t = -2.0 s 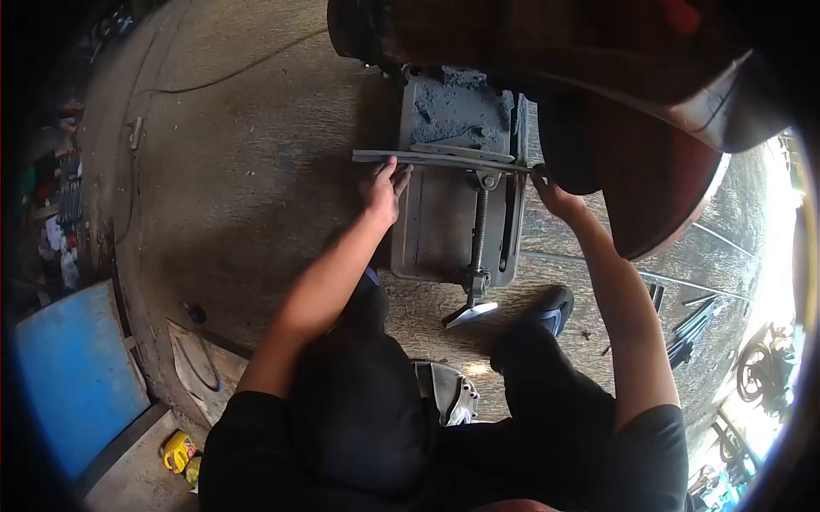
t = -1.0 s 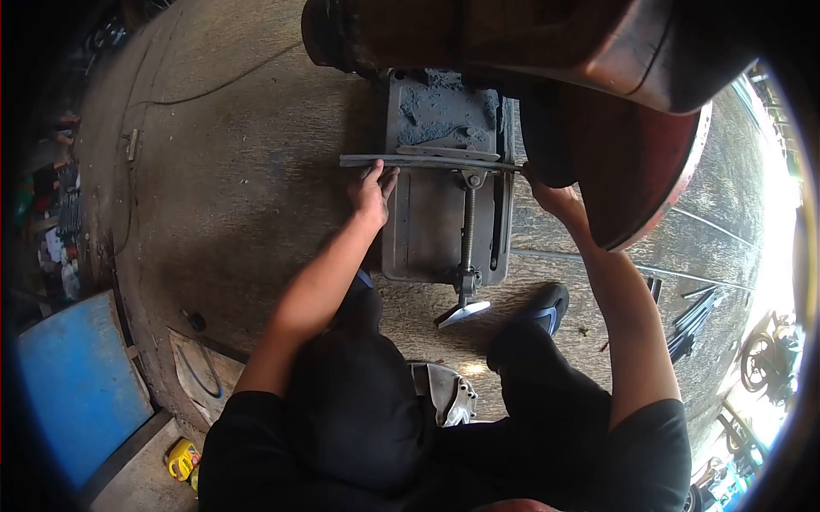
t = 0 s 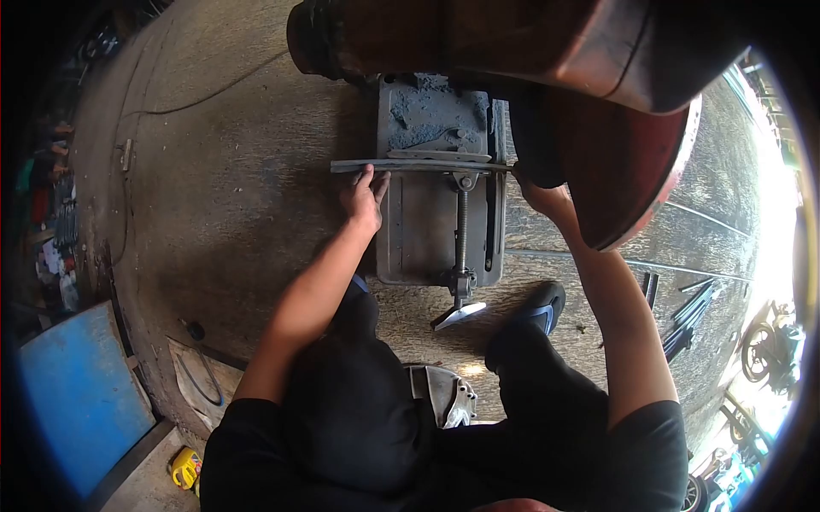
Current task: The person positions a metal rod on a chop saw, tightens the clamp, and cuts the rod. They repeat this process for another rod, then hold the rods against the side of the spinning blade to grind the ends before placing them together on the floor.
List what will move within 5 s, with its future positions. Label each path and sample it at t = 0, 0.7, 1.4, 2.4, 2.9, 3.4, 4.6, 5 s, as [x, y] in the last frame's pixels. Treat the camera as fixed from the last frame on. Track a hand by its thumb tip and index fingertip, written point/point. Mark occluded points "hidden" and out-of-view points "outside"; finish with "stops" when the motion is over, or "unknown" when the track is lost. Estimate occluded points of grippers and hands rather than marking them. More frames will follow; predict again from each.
long thin metal rod: [446, 165] [475, 166] [403, 166] [666, 218] [669, 221] hidden [680, 232] [666, 225]
red chop saw: [532, 70] [541, 58] [514, 187] [438, 230] [454, 232] [471, 214] [462, 229] [468, 253]
right hand: [516, 172]/[519, 171] [660, 13]/[655, 12] [644, 82]/[644, 41] [546, 253]/[568, 211] [551, 231]/[583, 173] [575, 110]/[592, 68] [572, 139]/[573, 93] [582, 166]/[590, 105]

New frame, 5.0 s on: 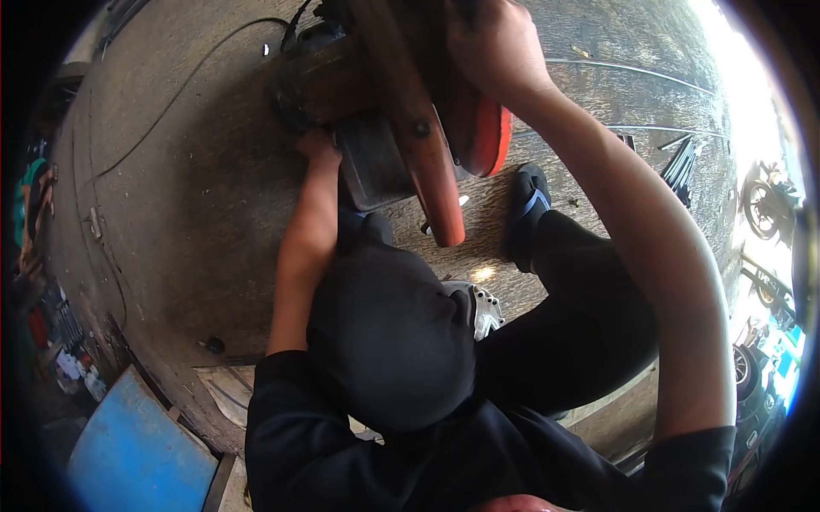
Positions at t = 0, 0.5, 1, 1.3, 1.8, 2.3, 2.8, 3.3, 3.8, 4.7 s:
long thin metal rod: [609, 67] [574, 61] [533, 62] [537, 62] [572, 61] [602, 99] stops
red chop saw: [404, 102] [433, 93] [500, 67] [498, 68] [473, 75] [412, 92] [403, 106] [431, 116] [445, 126] [444, 125]
metal clamp screw handle: [429, 225] [429, 225] [429, 225] [429, 225] [429, 225] [429, 225] [429, 225] [444, 213] stops
left hand: [320, 98]/[319, 97] [316, 110]/[317, 110] [392, 78]/[392, 79] [370, 93]/[372, 95] [318, 130]/[323, 129] [247, 142]/[259, 141] [467, 121]/[457, 91] [460, 117]/[458, 102] [470, 121]/[467, 107] [469, 123]/[465, 106]
right hand: outside [468, 9]/outside [455, 26]/[459, 3] [455, 27]/[457, 7] [460, 21]/outside [450, 19]/outside [470, 23]/outside [451, 231]/[464, 211] [442, 208]/[439, 207] [446, 219]/[464, 203]

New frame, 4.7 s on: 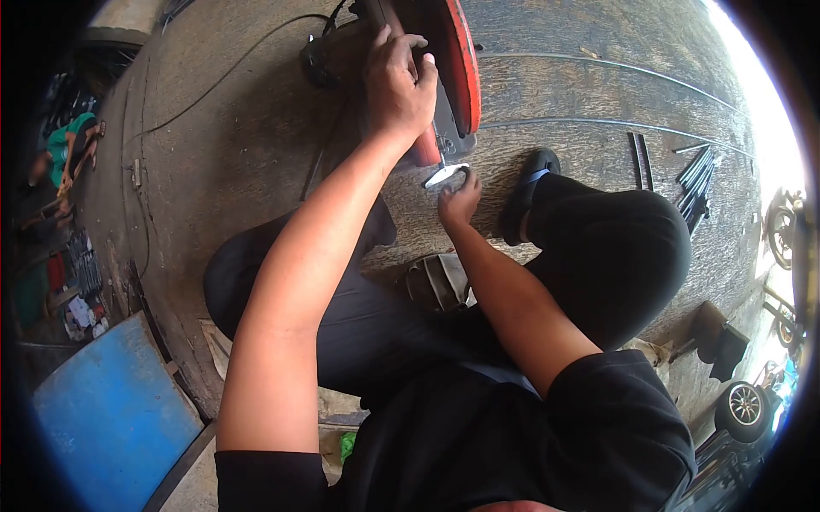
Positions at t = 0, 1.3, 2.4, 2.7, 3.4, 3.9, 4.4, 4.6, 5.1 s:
right hand: [447, 183]/[465, 170] [439, 183]/[459, 165] [447, 164]/[437, 173] [447, 182]/[463, 166] [450, 172]/[463, 162] [449, 167]/[452, 167] [444, 169]/[457, 167] [439, 172]/[454, 159] [443, 156]/[442, 161]

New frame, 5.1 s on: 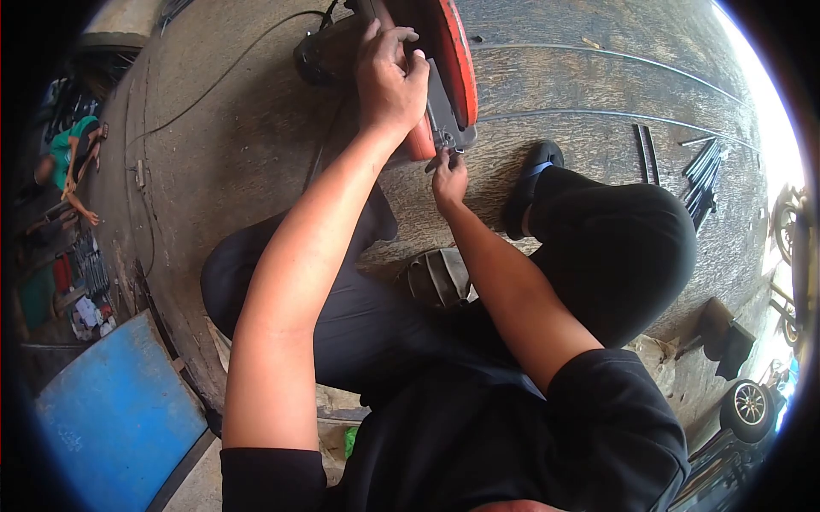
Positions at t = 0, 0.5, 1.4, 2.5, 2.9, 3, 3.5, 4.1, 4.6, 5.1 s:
red chop saw: [402, 54] [402, 52] [393, 55] [393, 55] [389, 45] [389, 43] [390, 46] [388, 50] stops
metal clamp screw handle: [443, 159] [442, 158] [450, 161] [446, 163] [445, 163] [444, 164] [445, 165] hidden hidden [463, 157]
left hand: [419, 51]/[416, 39] [418, 51]/[416, 39] [415, 147]/[426, 145] [355, 81]/[374, 84] [423, 80]/[395, 80] [422, 81]/[395, 79] [418, 86]/[391, 77] [420, 93]/[393, 90] [422, 101]/[394, 100] [425, 105]/[398, 104]
right hand: [442, 150]/[442, 155] [451, 144]/[448, 154] [465, 145]/[463, 149] [443, 155]/[444, 153] [440, 152]/[432, 147] [439, 150]/[430, 145] [437, 156]/[427, 150] [439, 151]/[428, 148] [443, 147]/[426, 141] [464, 148]/[439, 150]

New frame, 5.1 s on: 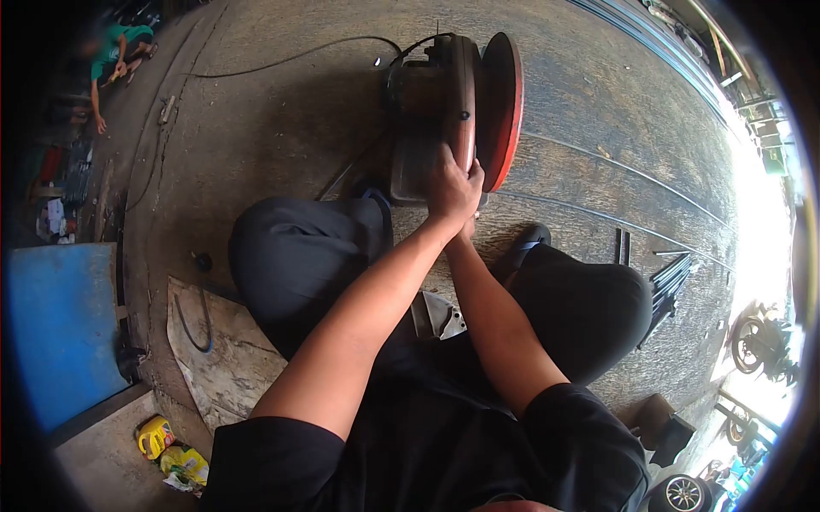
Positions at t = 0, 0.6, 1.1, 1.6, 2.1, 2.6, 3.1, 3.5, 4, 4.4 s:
red chop saw: [459, 113] [462, 112] [463, 110] [466, 91] [476, 92] stops
metal clamp screw handle: [471, 216] [466, 215] [439, 214] [460, 212] [451, 209] stops
left hand: [475, 161]/[454, 153] [476, 159]/[454, 145] [477, 163]/[454, 150] [493, 123]/[482, 131] [506, 83]/[490, 94] stops
right hand: [476, 209]/[453, 204] [474, 210]/[454, 203] [478, 206]/[460, 193] [475, 195]/[458, 177] [480, 211]/[454, 188] [475, 209]/[450, 195] [472, 206]/[449, 207] [471, 210]/[446, 212] [471, 206]/[446, 206] [470, 206]/[447, 214]

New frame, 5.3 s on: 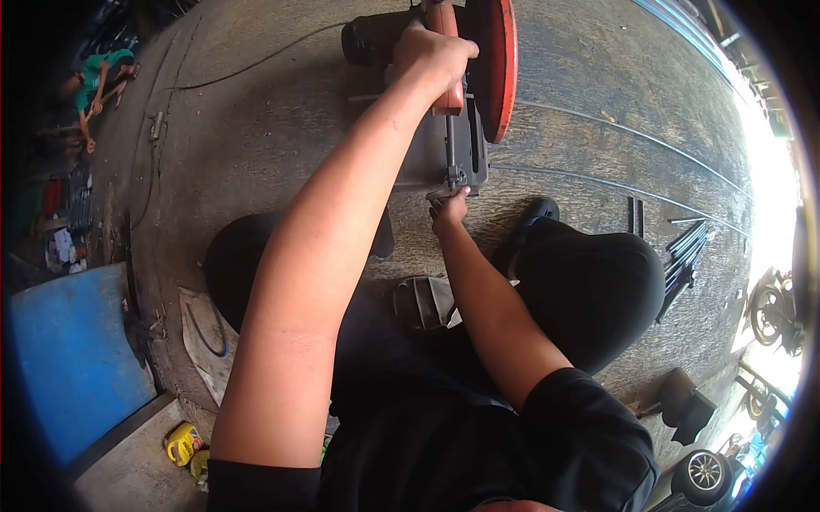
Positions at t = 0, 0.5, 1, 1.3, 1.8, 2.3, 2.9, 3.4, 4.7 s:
red chop saw: [448, 61] [440, 60] [447, 62] [447, 59] [441, 66] [440, 74] [440, 83] stops
left hand: [471, 53]/[437, 42] [455, 59]/[427, 38] [460, 81]/[430, 61] [466, 105]/[431, 75] [464, 125]/[430, 82] [460, 136]/[437, 102] [460, 144]/[435, 111] [461, 147]/[434, 116] [462, 151]/[431, 121]
right hand: [469, 186]/[445, 191] [580, 113]/[574, 108] [487, 36]/[511, 14] [489, 47]/[511, 24] [486, 65]/[508, 40] [485, 76]/[510, 51] [483, 84]/[511, 60] [483, 87]/[510, 63] [482, 91]/[511, 69]

